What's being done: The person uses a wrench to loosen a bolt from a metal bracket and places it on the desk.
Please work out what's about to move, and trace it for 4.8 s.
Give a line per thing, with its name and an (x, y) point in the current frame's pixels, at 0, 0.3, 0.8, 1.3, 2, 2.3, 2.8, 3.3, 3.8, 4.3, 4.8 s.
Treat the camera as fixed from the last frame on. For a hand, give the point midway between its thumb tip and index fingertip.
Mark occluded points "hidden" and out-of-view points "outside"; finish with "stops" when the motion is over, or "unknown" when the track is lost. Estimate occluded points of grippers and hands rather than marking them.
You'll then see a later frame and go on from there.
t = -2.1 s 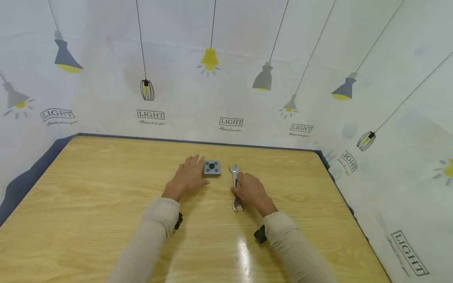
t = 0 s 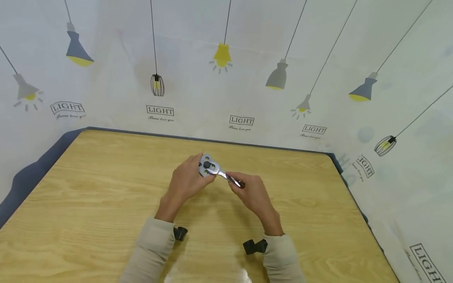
silver open-end wrench: (225, 175) (223, 176) (228, 172) (221, 177) (229, 173) (225, 177) (229, 177) (229, 178) (229, 178) (238, 177) (261, 193)
square gray metal bracket: (206, 166) (206, 167) (206, 165) (207, 164) (208, 167) (210, 165) (213, 170) (212, 165) (215, 169) (218, 171) (219, 174)
black hex bolt: (207, 164) (208, 165) (207, 163) (207, 164) (208, 166) (211, 163) (214, 169) (214, 164) (217, 168) (221, 170) (218, 173)
left hand: (210, 164) (211, 166) (212, 164) (210, 163) (214, 167) (214, 164) (218, 169) (216, 165) (220, 168) (223, 170) (223, 172)
right hand: (228, 177) (225, 176) (229, 173) (222, 177) (230, 173) (225, 176) (229, 177) (227, 178) (229, 178) (237, 176) (257, 185)

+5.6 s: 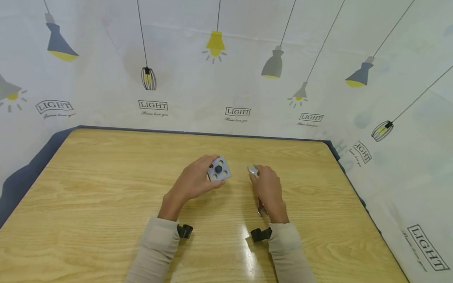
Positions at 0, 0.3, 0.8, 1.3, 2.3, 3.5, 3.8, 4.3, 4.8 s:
silver open-end wrench: (257, 189) (257, 181) (256, 167) stops
left hand: (223, 166) (224, 166) (228, 168) (228, 171) stops
right hand: (250, 171) (227, 165) (223, 171) stops

